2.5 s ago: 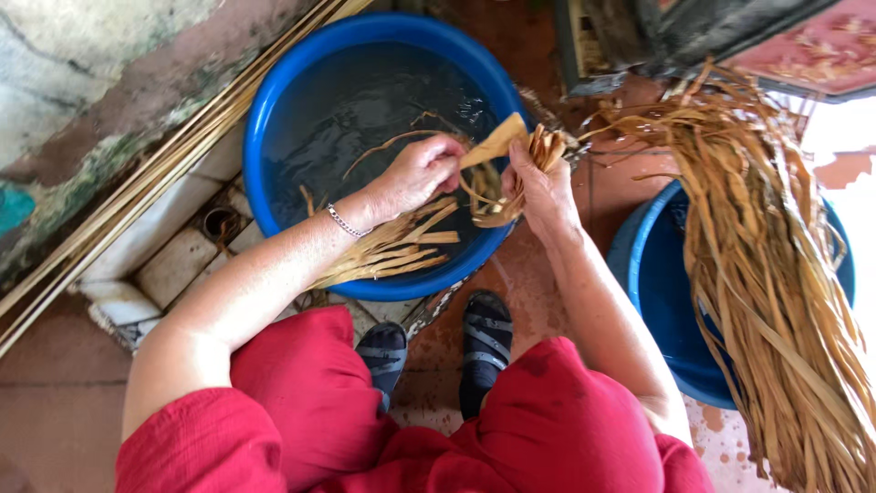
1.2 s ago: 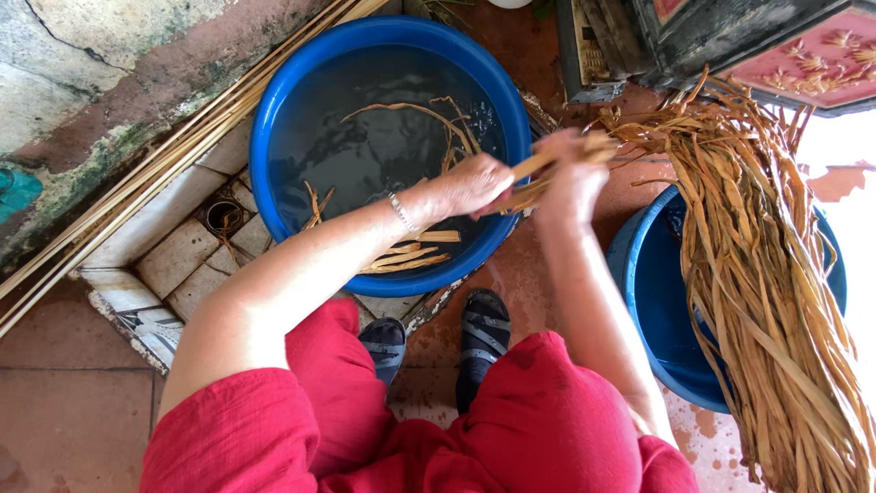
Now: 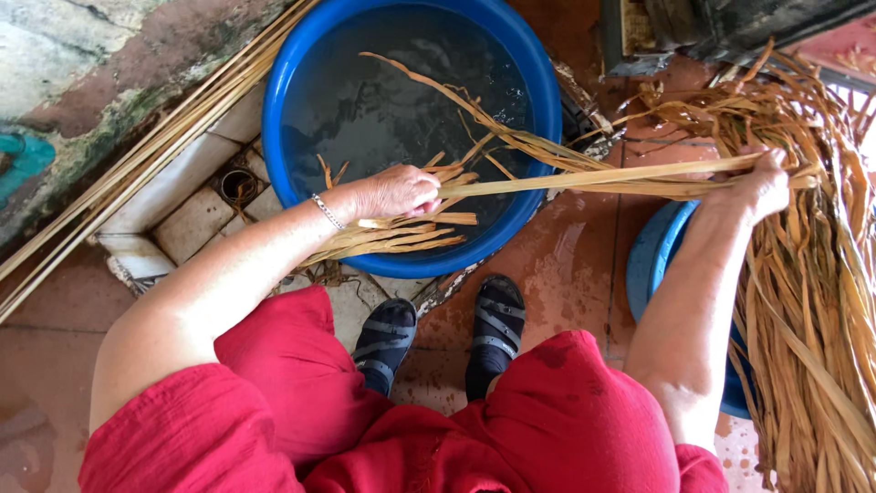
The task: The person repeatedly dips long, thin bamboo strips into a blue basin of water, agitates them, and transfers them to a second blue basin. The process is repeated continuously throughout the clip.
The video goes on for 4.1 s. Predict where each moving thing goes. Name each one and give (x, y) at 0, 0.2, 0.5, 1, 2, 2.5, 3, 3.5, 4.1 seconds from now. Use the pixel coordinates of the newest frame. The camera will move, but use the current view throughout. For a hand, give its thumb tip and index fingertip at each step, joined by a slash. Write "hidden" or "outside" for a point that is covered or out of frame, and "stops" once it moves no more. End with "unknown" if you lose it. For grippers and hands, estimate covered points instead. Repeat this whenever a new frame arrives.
bundle of tan bamboo strips: (602, 175) (610, 180) (634, 160) (507, 155) (533, 192) (555, 182) (597, 177) (631, 179) (621, 165)
left hand: (430, 192)/(415, 208) (402, 192)/(395, 198) (362, 148)/(365, 129) (394, 192)/(389, 199) (546, 150)/(537, 172) (530, 153)/(516, 184) (497, 165)/(478, 192) (434, 168)/(423, 190) (388, 193)/(399, 181)
right hand: (786, 154)/(774, 150) (824, 160)/(814, 161) (838, 135)/(822, 134) (562, 131)/(550, 144) (561, 135)/(561, 153) (615, 113)/(614, 138) (719, 110)/(719, 120) (816, 139)/(814, 139) (803, 131)/(792, 143)

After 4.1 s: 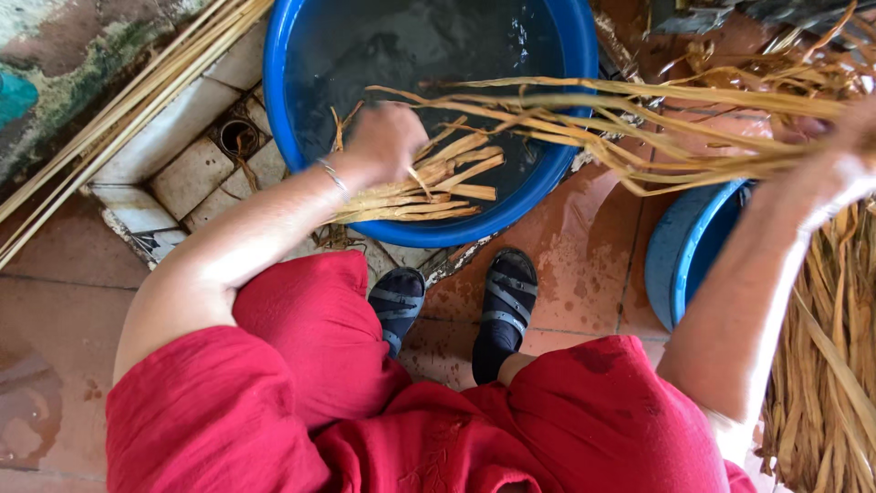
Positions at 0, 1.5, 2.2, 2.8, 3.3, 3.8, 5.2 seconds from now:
bundle of tan bamboo strips: (657, 137) (576, 174) (639, 154) (585, 135) (560, 148) (551, 175) (630, 161)
left hand: (400, 155)/(412, 141) (521, 144)/(505, 171) (407, 125)/(406, 121) (426, 151)/(415, 152) (495, 113)/(499, 115) (546, 137)/(555, 127) (473, 160)/(455, 177)
right hand: (875, 109)/(857, 122) (658, 107)/(658, 125) (838, 126)/(833, 130) (657, 97)/(665, 99) (600, 97)/(594, 103) (587, 114)/(588, 112) (767, 129)/(777, 126)

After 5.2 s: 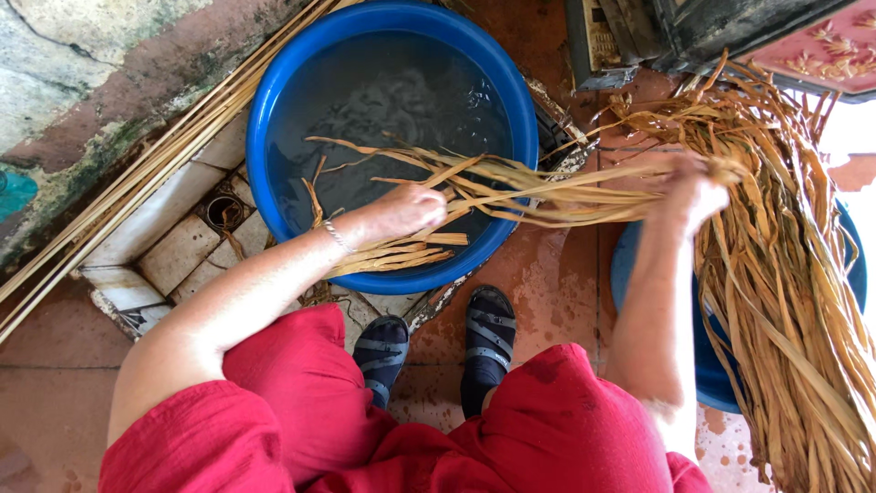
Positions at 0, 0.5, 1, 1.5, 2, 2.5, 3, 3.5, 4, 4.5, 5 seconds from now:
bundle of tan bamboo strips: (575, 196) (589, 191) (560, 184) (527, 201) (507, 221) (496, 224) (542, 201) (587, 180) (563, 137) (532, 17) (398, 97)
left hand: (438, 208)/(423, 225) (365, 192)/(368, 180) (419, 196)/(407, 192) (426, 136)/(433, 133) (483, 191)/(490, 192) (508, 185)/(508, 206) (486, 201)/(472, 212) (440, 196)/(429, 208) (526, 221)/(523, 105) (353, 79)/(337, 63) (338, 153)/(329, 92)
right hand: (686, 158)/(693, 155) (762, 160)/(740, 164) (696, 143)/(685, 145) (603, 137)/(603, 149) (554, 156)/(543, 152) (521, 168)/(509, 175) (642, 139)/(634, 146) (728, 146)/(732, 149) (637, 36)/(623, 56) unknown

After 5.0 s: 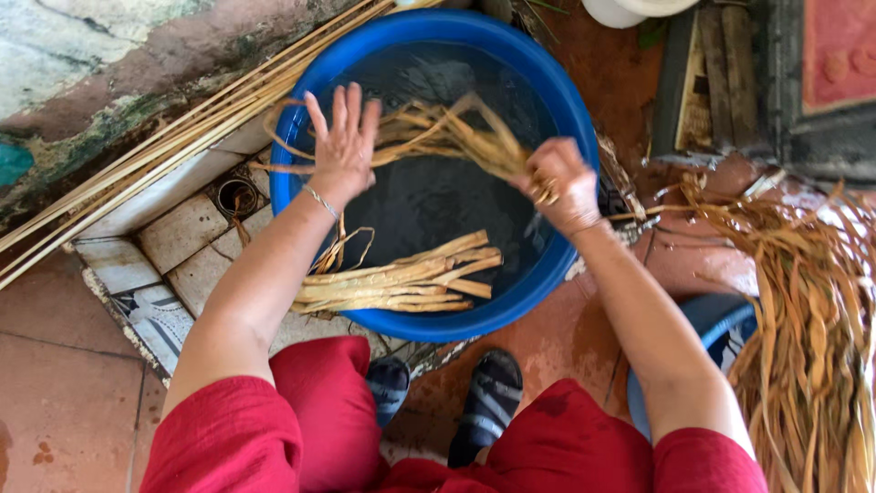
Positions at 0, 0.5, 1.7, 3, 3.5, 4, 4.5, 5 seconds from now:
bundle of tan bamboo strips: (452, 133) (435, 178) (616, 174) (786, 393) (778, 395) (791, 396) stops
left hand: (371, 171)/(376, 105) (383, 194)/(402, 165) (566, 279)/(580, 243) (761, 408)/(838, 411) (584, 296)/(616, 274) (561, 302)/(591, 277) (504, 251)/(531, 223) (447, 208)/(466, 180)
right hand: (517, 175)/(537, 163) (496, 217)/(496, 200) (799, 247)/(776, 233) outside outside outside outside outside

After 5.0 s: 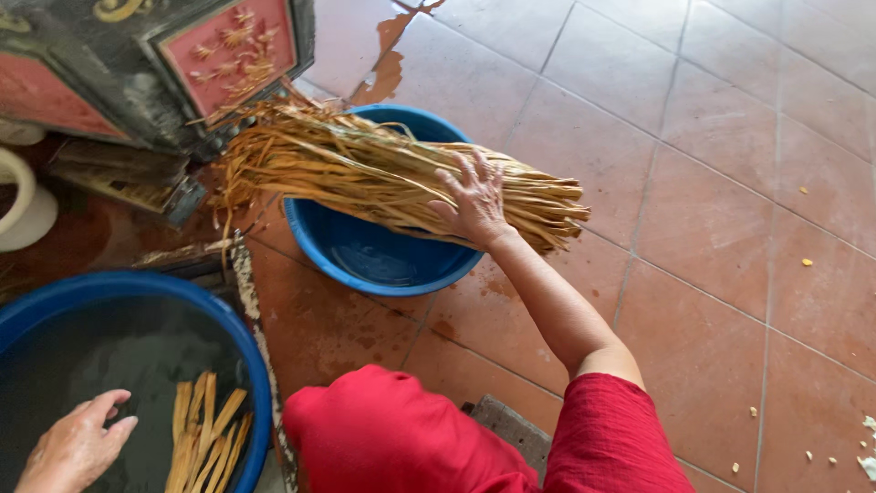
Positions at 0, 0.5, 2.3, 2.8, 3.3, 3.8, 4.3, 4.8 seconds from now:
long thin bamboo strip: hidden hidden hidden hidden (107, 318) (180, 307) (205, 318) (218, 313)
left hand: (138, 418)/(125, 390) (142, 478)/(131, 468) (105, 311)/(122, 306) (89, 323)/(112, 327) (108, 342)/(132, 350) (140, 388)/(159, 406) (132, 445)/(144, 469) outside
right hand: (433, 206)/(438, 174) (230, 312)/(215, 304) unknown

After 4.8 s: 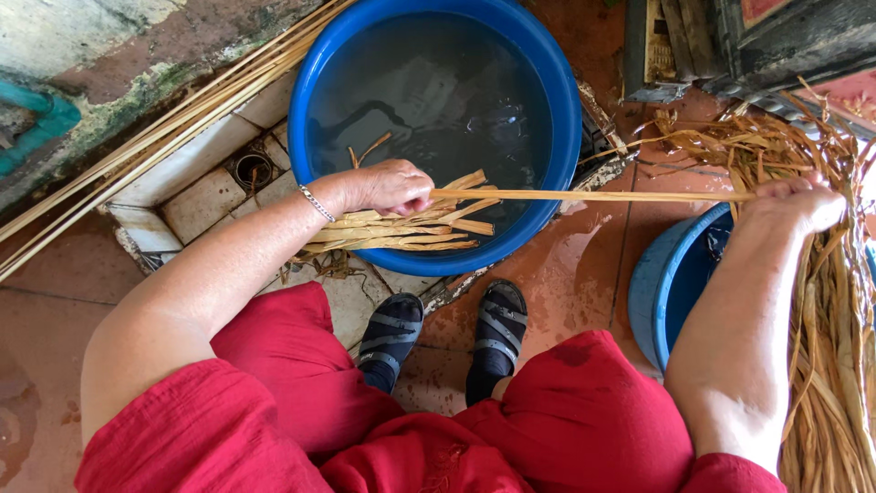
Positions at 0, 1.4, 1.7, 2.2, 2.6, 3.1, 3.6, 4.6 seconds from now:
long thin bamboo strip: (589, 196) (502, 156) (501, 170) (524, 198) (536, 187) (544, 179) (539, 189) (597, 191)
long thin bamboo strip: hidden (463, 204) (460, 196) (513, 137) (543, 124) (578, 107) (588, 129) (605, 184)
left hand: (430, 195)/(417, 212) (456, 233)/(463, 220) (463, 205)/(465, 198) (527, 134)/(537, 99) (562, 123)/(566, 121) (577, 107)/(574, 120) (590, 127)/(576, 158) (541, 198)/(521, 219)
right hand: (834, 188)/(822, 177) (640, 114)/(629, 108) (631, 123)/(618, 117) (595, 98)/(583, 96) (587, 104)/(599, 94) (619, 82)/(579, 76) (644, 82)/(620, 89) (781, 156)/(777, 159)

